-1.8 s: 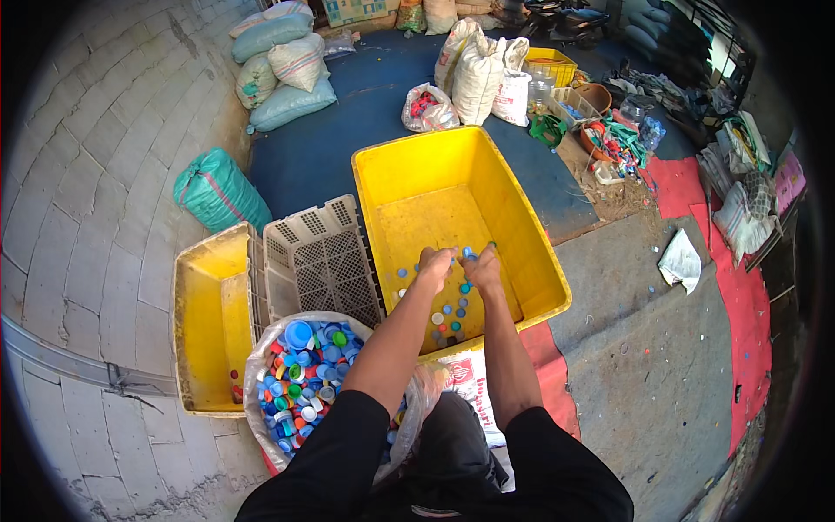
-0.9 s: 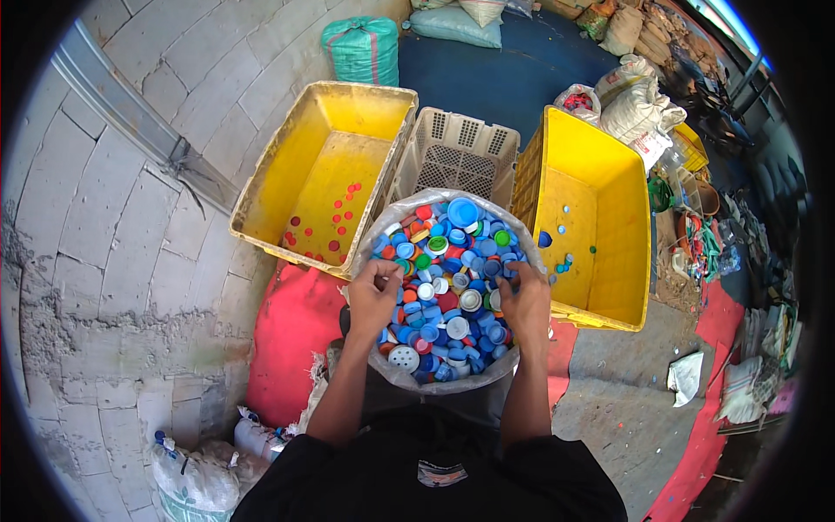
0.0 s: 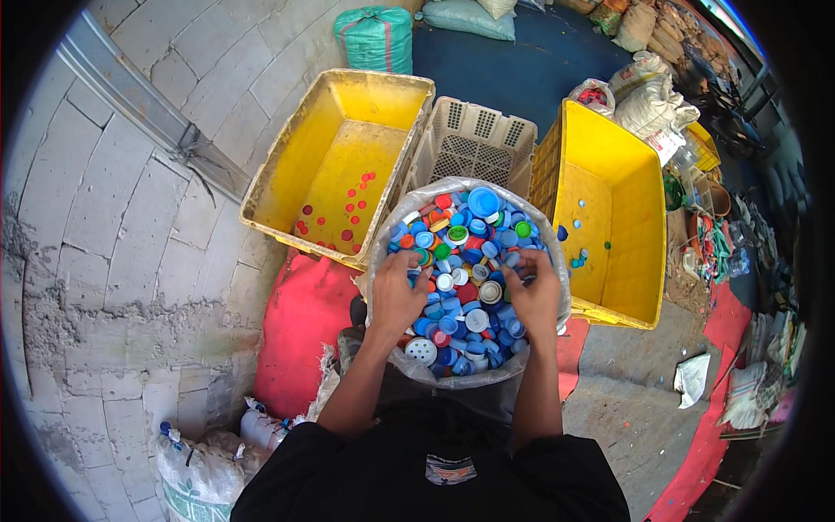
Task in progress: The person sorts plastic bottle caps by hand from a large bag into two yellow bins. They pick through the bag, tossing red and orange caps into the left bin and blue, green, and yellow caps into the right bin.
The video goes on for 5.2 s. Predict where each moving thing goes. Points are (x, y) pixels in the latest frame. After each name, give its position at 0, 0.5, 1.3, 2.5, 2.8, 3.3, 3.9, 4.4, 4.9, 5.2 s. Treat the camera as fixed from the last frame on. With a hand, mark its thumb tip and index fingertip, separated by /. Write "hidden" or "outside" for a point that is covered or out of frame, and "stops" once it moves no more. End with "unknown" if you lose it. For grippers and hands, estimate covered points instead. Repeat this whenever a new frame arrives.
bunch of blue and white caps: (514, 261) (521, 310) hidden (558, 323) (589, 310) (616, 268) hidden hidden hidden hidden
bunch of pale blue and white caps: hidden hidden (423, 280) (485, 282) (535, 271) (608, 237) hidden hidden hidden hidden
dark red and orange caps: (467, 292) (467, 292) (467, 292) (467, 292) (467, 292) (467, 292) (467, 292) (467, 292) (462, 293) (490, 284)
left hand: (427, 271)/(418, 259) (432, 255)/(418, 235) (431, 284)/(436, 271) (499, 301)/(484, 280) (550, 291)/(528, 268) (620, 258)/(602, 243) (483, 229)/(475, 219) (424, 289)/(415, 272) (408, 291)/(406, 272) (424, 327)/(425, 303)
right hand: (505, 271)/(516, 256) (511, 319)/(513, 294) (496, 306)/(510, 290) (549, 321)/(552, 316) (598, 309)/(592, 302) (625, 263)/(621, 258) (580, 295)/(594, 277) (474, 301)/(481, 284) (472, 304)/(476, 284) (484, 300)/(497, 275)

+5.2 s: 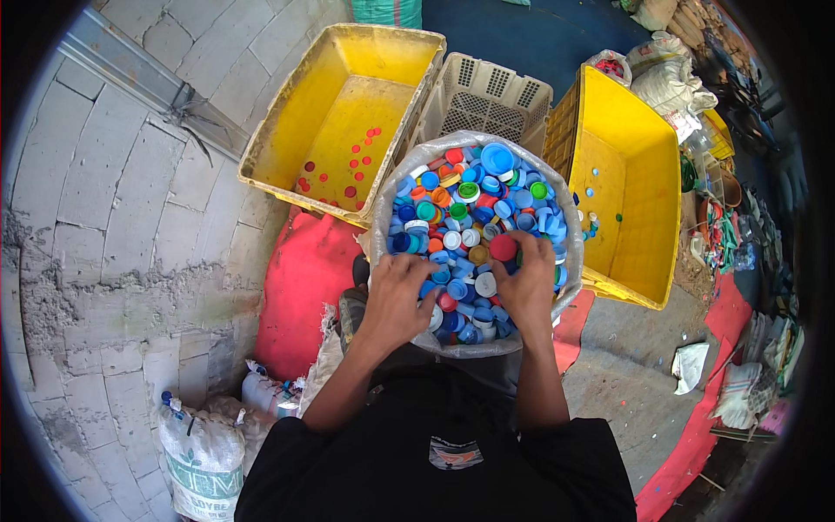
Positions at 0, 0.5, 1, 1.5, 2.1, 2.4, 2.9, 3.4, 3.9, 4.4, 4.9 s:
dark red and orange caps: (502, 248) (555, 296) (545, 287) (515, 250) (483, 213) (505, 245) (517, 235) (404, 167) hidden hidden hidden
bunch of red and orange caps: (446, 301) (446, 302) (424, 267) (404, 279) (395, 240) (390, 221) (383, 192) (338, 184) hidden hidden hidden
left hand: (430, 290)/(432, 265) (441, 314)/(448, 292) (432, 282)/(427, 261) (406, 262)/(410, 260) (416, 210)/(404, 201) (423, 203)/(414, 193) (375, 186)/(376, 189) (328, 179)/(336, 172) (311, 147)/(326, 153) (442, 201)/(435, 190) (449, 192)/(443, 177)
right hand: (495, 264)/(510, 238) (538, 304)/(559, 286) (566, 280)/(547, 264) (450, 210)/(458, 194) (471, 220)/(484, 206) (487, 246)/(496, 234) (521, 230)/(514, 213) (412, 169)/(400, 149) (461, 104)/(467, 91) (522, 267)/(528, 257) (506, 277)/(513, 262)

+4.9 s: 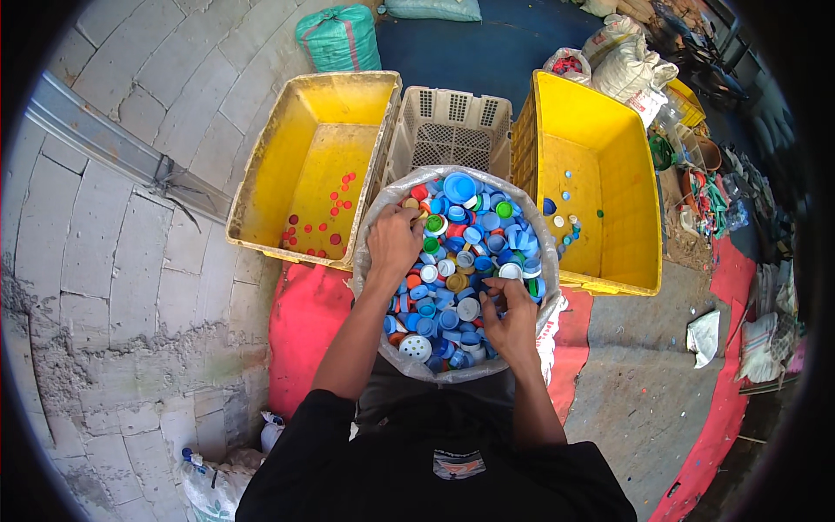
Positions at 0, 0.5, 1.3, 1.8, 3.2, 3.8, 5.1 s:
bunch of yellow caps: (420, 221) (408, 224) (390, 280) hidden hidden (438, 277) (430, 289)
bunch of gold caps: hidden (471, 276) (415, 202) hidden (518, 324) hidden hidden
left hand: (422, 226)/(413, 213) (403, 228)/(404, 228) (418, 270)/(414, 266) (452, 291)/(447, 275) (458, 283)/(441, 279) (442, 283)/(434, 275) (445, 295)/(433, 281)
right hand: (486, 298)/(490, 283) (475, 278)/(478, 263) (421, 213)/(424, 198) (434, 211)/(433, 200) (528, 304)/(514, 297) (483, 297)/(490, 286) (451, 263)/(471, 268)

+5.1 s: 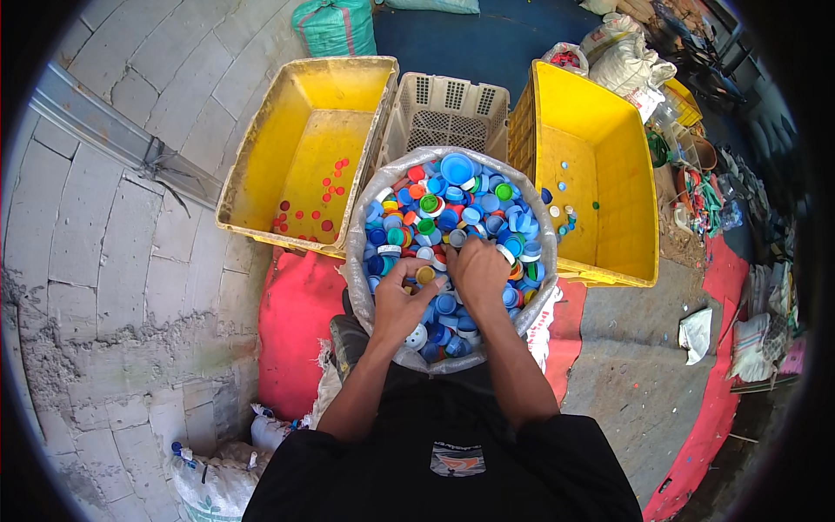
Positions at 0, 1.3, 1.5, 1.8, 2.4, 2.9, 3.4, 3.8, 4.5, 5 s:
bunch of yellow caps: (425, 274) (427, 274) (428, 270) (430, 242) (445, 117) (421, 138) stops
bunch of gold caps: hidden (459, 247) (466, 247) (474, 230) (488, 113) hidden hidden hidden hidden hidden
left hand: (441, 281)/(429, 266) (441, 283)/(429, 269) (441, 279)/(428, 264) (442, 244)/(432, 227) (438, 77)/(440, 90) (394, 131)/(401, 127) (421, 234)/(418, 242) (435, 257)/(429, 256) (436, 265)/(431, 266) (459, 266)/(452, 263)
right hand: (446, 248)/(467, 254) (447, 254)/(471, 244) (459, 259)/(480, 244) (474, 233)/(476, 228) (499, 107)/(484, 101) (546, 178)/(548, 151) (514, 267)/(519, 249) (504, 267)/(506, 254) (469, 231)/(473, 209) (511, 235)/(509, 225)

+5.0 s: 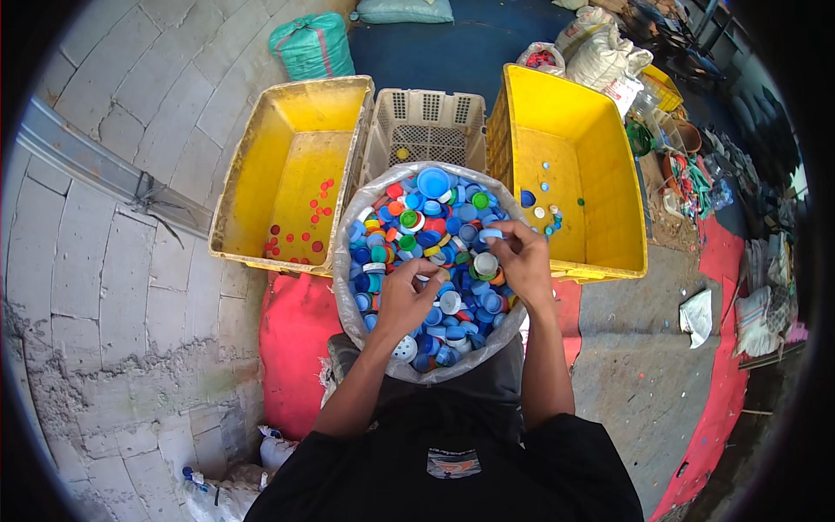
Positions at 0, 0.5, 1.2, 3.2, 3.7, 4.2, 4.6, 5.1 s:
bunch of light blue caps: (491, 235) (522, 284) (526, 316) (529, 290) (562, 296) (576, 218) hidden hidden
light blue caps: hidden hidden hidden (475, 223) (501, 216) hidden hidden hidden
left hand: (443, 276)/(437, 274) (479, 286)/(472, 276) (507, 266)/(507, 252) (481, 224)/(473, 217) (502, 216)/(501, 206) (560, 162)/(553, 165) (452, 187)/(454, 193) (418, 253)/(425, 273)
right hand: (492, 242)/(489, 232) (528, 286)/(517, 269) (510, 324)/(520, 303) (519, 297)/(531, 287) (573, 293)/(562, 279) (588, 237)/(589, 224) (553, 272)/(563, 255) (519, 292)/(527, 278)

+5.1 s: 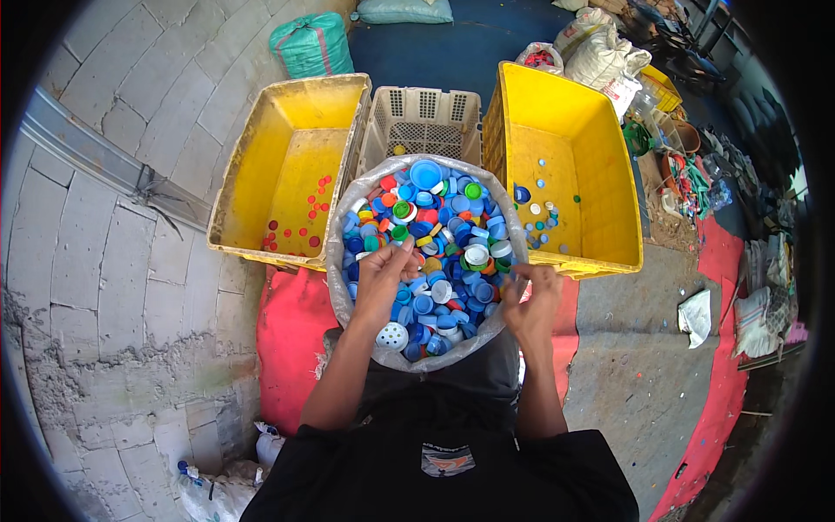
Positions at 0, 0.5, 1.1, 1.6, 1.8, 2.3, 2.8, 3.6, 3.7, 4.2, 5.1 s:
bunch of blue caps: hidden hidden (497, 281) (501, 295) (516, 291) (532, 305) (530, 306) (527, 308) (524, 308) (546, 294) hidden
blue caps: hidden hidden hidden hidden hidden (383, 275) (405, 294) (466, 284) (473, 282) (507, 276) hidden
left hand: (409, 242)/(416, 262) (399, 263)/(402, 261) (422, 283)/(402, 277) (433, 278)/(404, 270) (432, 271)/(408, 269) (369, 265)/(394, 260) (404, 271)/(418, 274) (483, 302)/(468, 282) (483, 301)/(467, 284) (515, 278)/(497, 277) (410, 233)/(406, 250)
right hand: (510, 282)/(518, 269) (467, 287)/(486, 275) (483, 292)/(503, 274) (489, 305)/(507, 290) (506, 300)/(514, 285) (513, 295)/(516, 285) (472, 304)/(497, 289) (516, 310)/(529, 299) (513, 310)/(526, 299) (558, 282)/(541, 284) (527, 275)/(540, 252)

